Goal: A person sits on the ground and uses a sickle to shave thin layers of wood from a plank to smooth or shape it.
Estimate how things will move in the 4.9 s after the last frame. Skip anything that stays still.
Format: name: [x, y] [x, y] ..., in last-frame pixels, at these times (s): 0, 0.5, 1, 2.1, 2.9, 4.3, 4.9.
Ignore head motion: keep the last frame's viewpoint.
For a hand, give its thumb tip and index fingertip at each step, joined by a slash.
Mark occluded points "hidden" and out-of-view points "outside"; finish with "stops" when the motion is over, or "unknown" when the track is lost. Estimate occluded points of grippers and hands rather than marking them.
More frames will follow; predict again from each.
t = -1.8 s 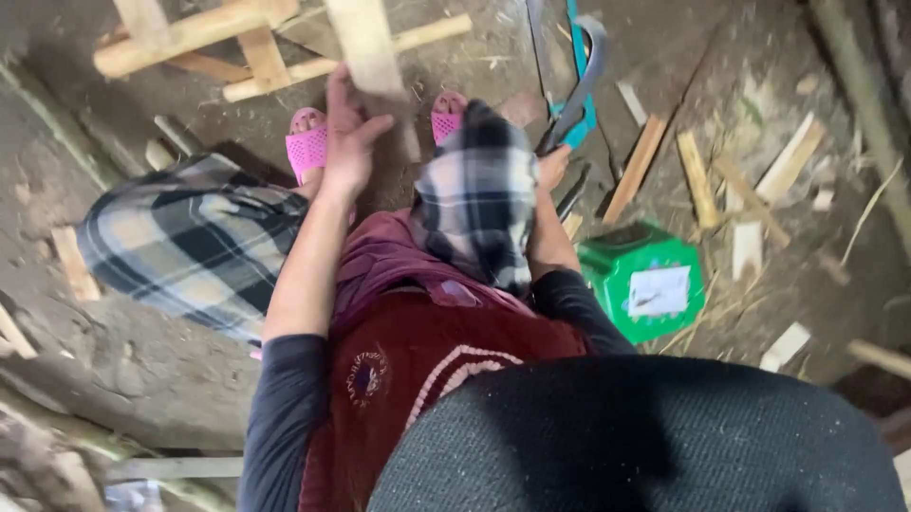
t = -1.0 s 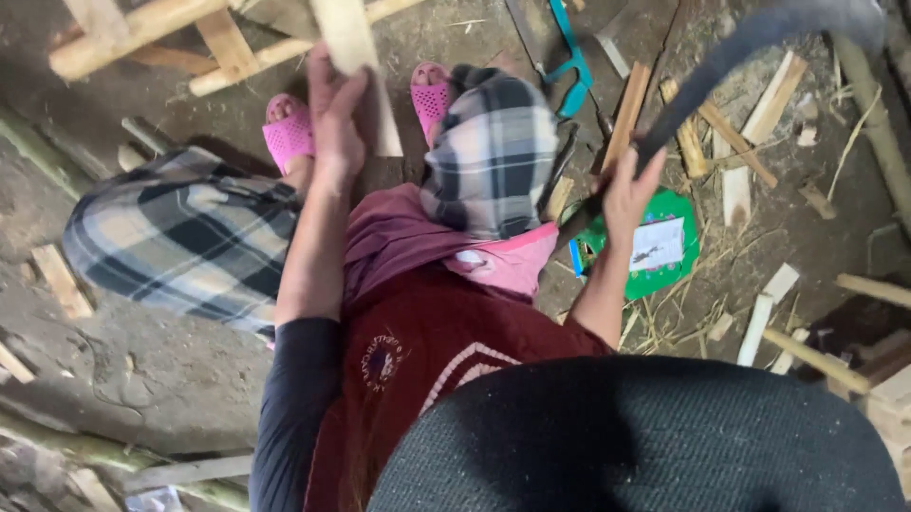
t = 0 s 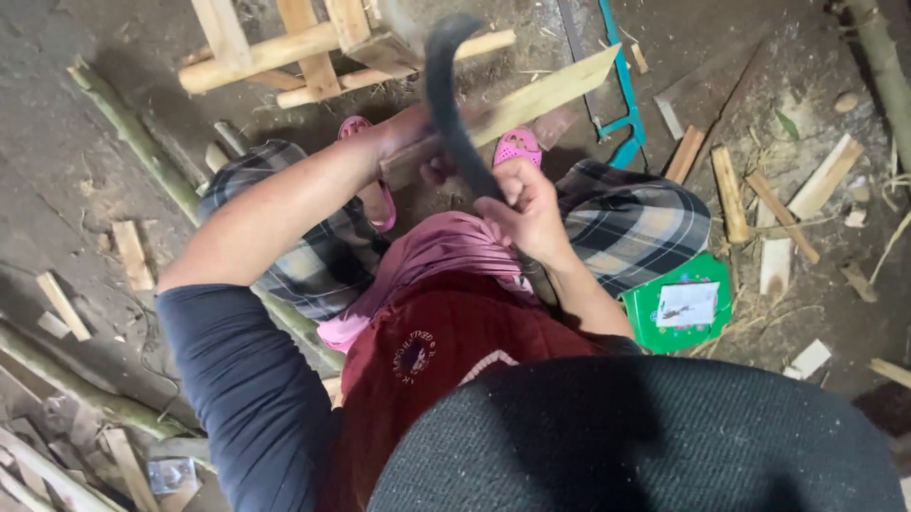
flat pale wooden plank: [505, 114] [504, 135] [490, 131] [478, 121] [517, 133] [469, 148] [474, 130]
dark curved sickle: [470, 164] [567, 139] [633, 115] [515, 157] [518, 162] [590, 151] [553, 153]
left hand: [471, 119]/[467, 147] [485, 124]/[489, 152] [472, 124]/[488, 140] [456, 126]/[469, 116] [488, 148]/[506, 136] [409, 167]/[439, 158] [430, 158]/[462, 125]
right hand: [483, 201]/[492, 177] [566, 165]/[584, 145] [622, 156]/[638, 138] [512, 190]/[531, 166] [518, 196]/[540, 149] [584, 182]/[598, 130] [542, 173]/[553, 155]

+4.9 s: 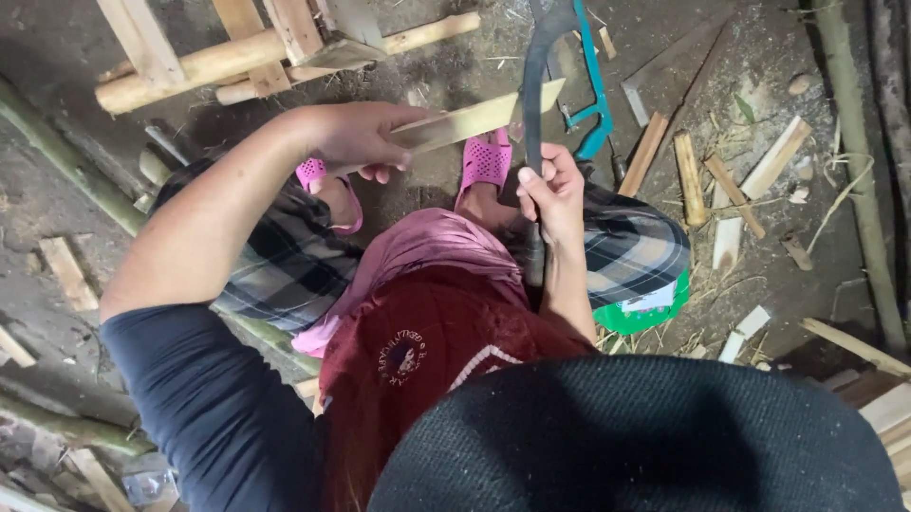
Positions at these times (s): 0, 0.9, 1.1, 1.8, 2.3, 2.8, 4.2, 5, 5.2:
flat pale wooden plank: [453, 128] [449, 106] [443, 104] [446, 84] [452, 72] [451, 135] [449, 131] [455, 139] [446, 143]
dark curved sickle: [534, 149] [481, 161] [573, 139] [501, 151] [542, 146] [500, 159] [482, 165] [500, 160] [545, 141]
left hand: [407, 160]/[438, 122] [386, 148]/[427, 107] [376, 148]/[417, 110] [396, 112]/[403, 68] [412, 121]/[439, 75] [400, 169]/[441, 137] [389, 162]/[429, 128] [441, 177]/[425, 128] [432, 169]/[426, 128]
right hand: [523, 171]/[534, 151] [484, 201]/[487, 188] [564, 157]/[564, 153] [496, 188]/[507, 164] [533, 198]/[555, 183] [502, 195]/[512, 183] [487, 205]/[488, 145] [499, 195]/[505, 139] [536, 173]/[541, 132]

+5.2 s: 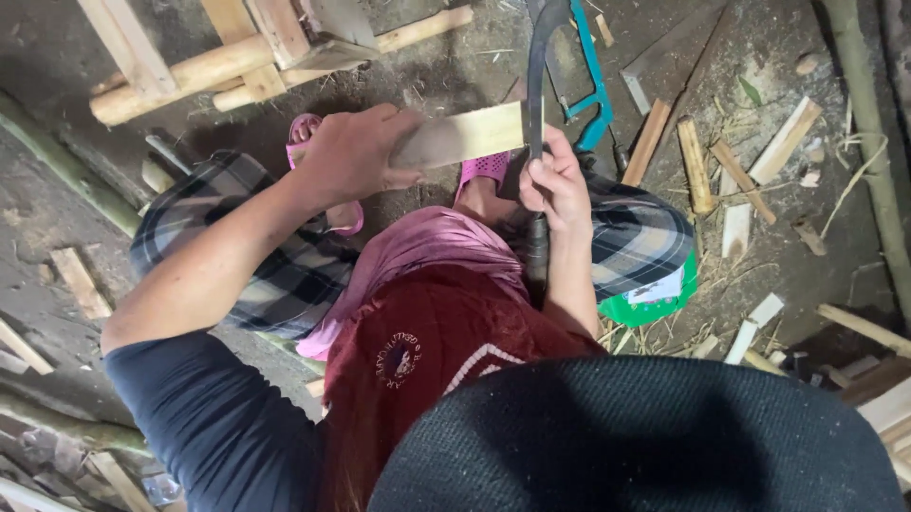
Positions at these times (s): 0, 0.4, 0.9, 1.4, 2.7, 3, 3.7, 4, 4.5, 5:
flat pale wooden plank: [434, 141] [436, 137] [443, 96] [445, 134] [497, 74] [469, 119] [456, 129] [463, 98] [466, 143] [445, 165]
dark curved sickle: [535, 135] [528, 140] [585, 130] [501, 154] [441, 187] [514, 148] [522, 167] [428, 204] [431, 200] [490, 169]
left hand: [421, 168]/[414, 126] [427, 173]/[429, 101] [405, 139]/[411, 97] [395, 169]/[420, 140] [428, 116]/[437, 122] [398, 150]/[411, 149] [395, 185]/[402, 168] [416, 145]/[431, 145] [403, 178]/[415, 166] [388, 160]/[405, 198]
right hand: [526, 168]/[530, 126] [530, 170]/[533, 127] [579, 157]/[591, 127] [501, 176]/[510, 146] [448, 219]/[451, 149] [505, 173]/[516, 112] [525, 187]/[528, 165] [432, 225]/[441, 219] [436, 217]/[446, 202] [491, 177]/[492, 137]

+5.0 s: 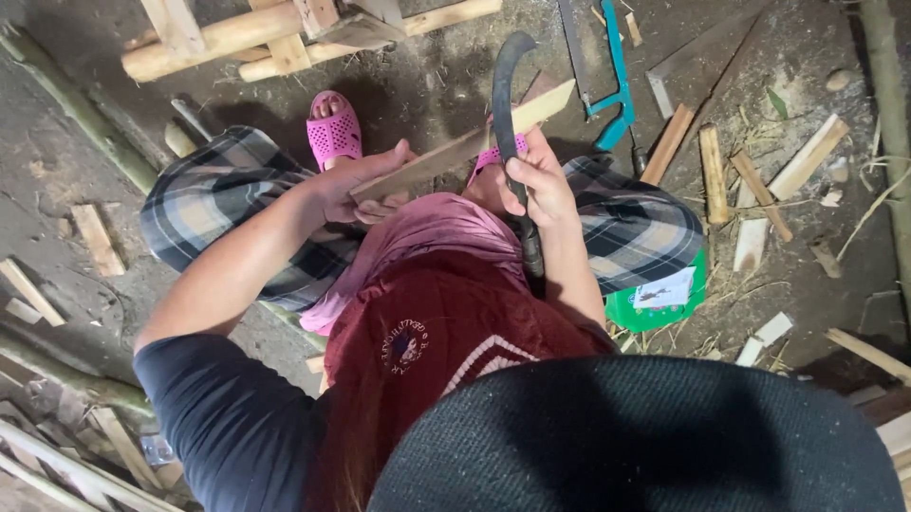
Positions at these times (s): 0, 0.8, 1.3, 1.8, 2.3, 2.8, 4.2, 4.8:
flat pale wooden plank: [463, 146] [471, 132] [463, 132] [470, 121] [471, 124] [478, 117] [462, 116] [473, 126]
dark curved sickle: [508, 154] [502, 154] [512, 151] [476, 164] [530, 142] [545, 136] [558, 135] [561, 134]
left hand: [405, 138]/[420, 178] [426, 166]/[446, 137] [418, 163]/[438, 137] [427, 149]/[439, 136] [418, 159]/[430, 143] [418, 159]/[433, 145] [389, 154]/[414, 146] [391, 166]/[423, 154]
right hand: [509, 161]/[512, 121] [501, 161]/[503, 138] [509, 155]/[521, 136] [483, 183]/[485, 146] [531, 140]/[543, 114] [539, 137]/[585, 78] [554, 141]/[586, 79] [556, 141]/[575, 89]

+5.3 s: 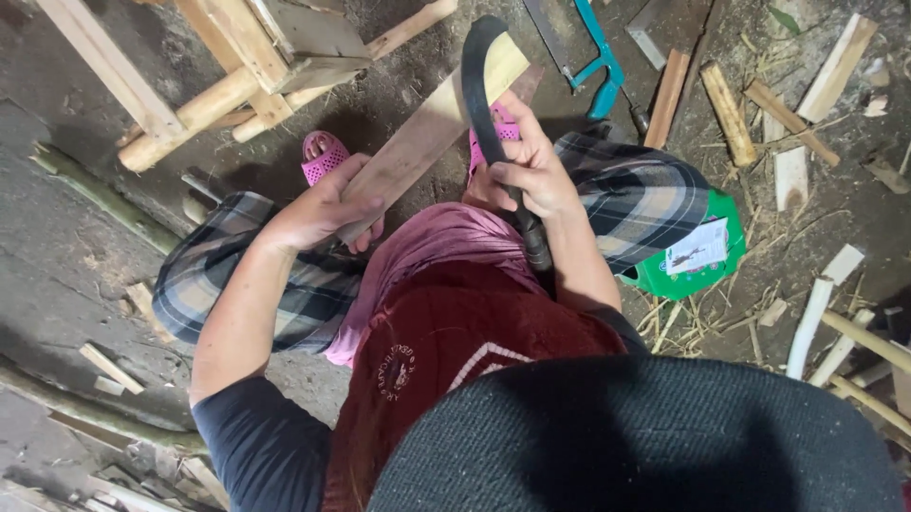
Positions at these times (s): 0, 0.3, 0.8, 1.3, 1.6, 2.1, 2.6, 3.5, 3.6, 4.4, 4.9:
flat pale wooden plank: [430, 137] [446, 150] [454, 145] [420, 121] [433, 77] [468, 106] [502, 124] [532, 105] [529, 113] [492, 122] [494, 118]
dark curved sickle: [492, 149] [503, 148] [522, 130] [562, 118] [493, 148] [459, 183] [454, 186] [477, 171] [471, 174] [449, 178] [478, 160]
left hand: [379, 203]/[391, 176] [392, 217]/[401, 193] [396, 213]/[405, 189] [362, 208]/[372, 182] [403, 123]/[412, 116] [430, 142]/[431, 151] [429, 143]/[447, 165] [436, 135]/[451, 134] [423, 140]/[453, 153] [391, 145]/[420, 169] [392, 161]/[409, 155]
right hand: [494, 177]/[495, 90] [499, 158]/[509, 90] [516, 141]/[518, 102] [560, 120]/[556, 100] [495, 165]/[498, 151] [465, 195]/[467, 175] [452, 201]/[459, 171] [482, 188]/[482, 125] [478, 191]/[480, 126] [457, 194]/[442, 156] [480, 173]/[469, 136]

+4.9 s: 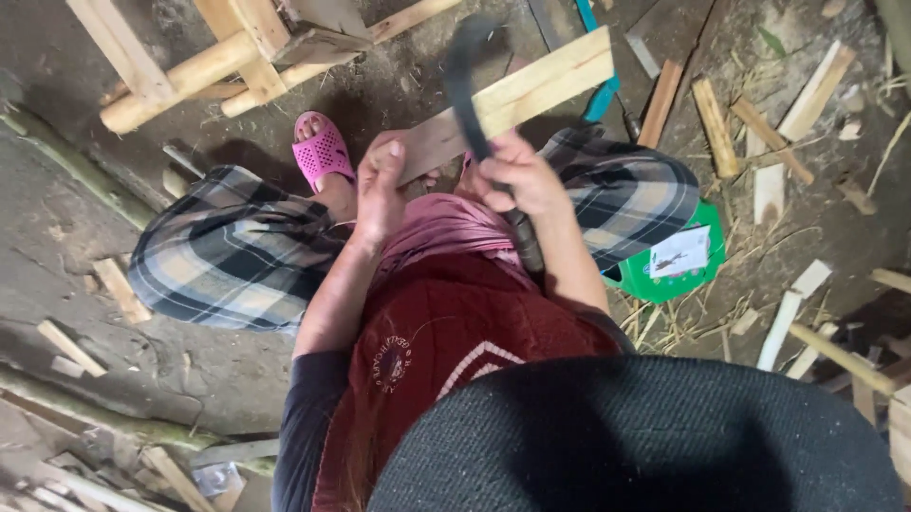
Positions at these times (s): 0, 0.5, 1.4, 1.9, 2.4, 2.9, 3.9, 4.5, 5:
flat pale wooden plank: [501, 107] [508, 99] [484, 120] [475, 119] [493, 118] [496, 104] [498, 92] [497, 99] [493, 110]
dark curved sickle: [481, 149] [514, 140] [502, 142] [537, 140] [560, 116] [555, 120] [553, 125] [536, 130] [562, 113]
left hand: [393, 144]/[411, 139] [445, 155]/[426, 102] [427, 174]/[435, 159] [421, 174]/[429, 158] [439, 177]/[446, 156] [442, 162]/[442, 133] [432, 149]/[439, 127] [443, 161]/[448, 132] [433, 174]/[439, 143]
right hand: [482, 163]/[474, 123] [514, 148]/[507, 109] [502, 157]/[518, 134] [520, 155]/[554, 123] [566, 108]/[551, 116] [561, 110]/[551, 119] [560, 117]/[555, 124] [536, 116]/[533, 130] [568, 113]/[560, 125]

